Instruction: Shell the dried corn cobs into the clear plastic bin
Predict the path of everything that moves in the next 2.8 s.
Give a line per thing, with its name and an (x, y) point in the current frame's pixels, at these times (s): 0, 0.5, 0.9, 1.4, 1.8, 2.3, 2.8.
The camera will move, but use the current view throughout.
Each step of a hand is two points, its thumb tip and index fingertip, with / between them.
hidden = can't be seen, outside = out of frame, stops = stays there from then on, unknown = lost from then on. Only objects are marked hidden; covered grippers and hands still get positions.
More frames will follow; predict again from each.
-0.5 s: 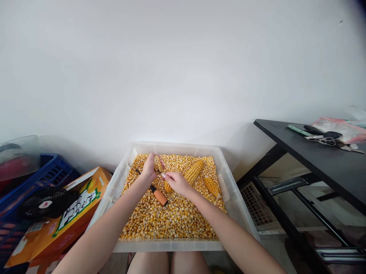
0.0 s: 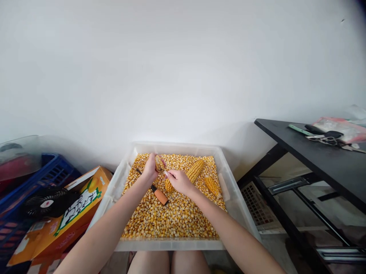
partly shelled corn cob: (161, 165) (165, 168) (164, 166) (165, 167) (169, 169) (168, 168) (166, 167)
left hand: (158, 154)/(159, 156) (167, 159)/(168, 162) (163, 156)/(165, 159) (166, 155)/(167, 160) (176, 160)/(171, 168) (173, 156)/(170, 165) (167, 154)/(168, 160)
right hand: (166, 173)/(164, 180) (167, 178)/(170, 186) (168, 175)/(170, 183) (167, 176)/(169, 183) (169, 179)/(173, 186) (167, 184)/(170, 189) (167, 176)/(168, 182)

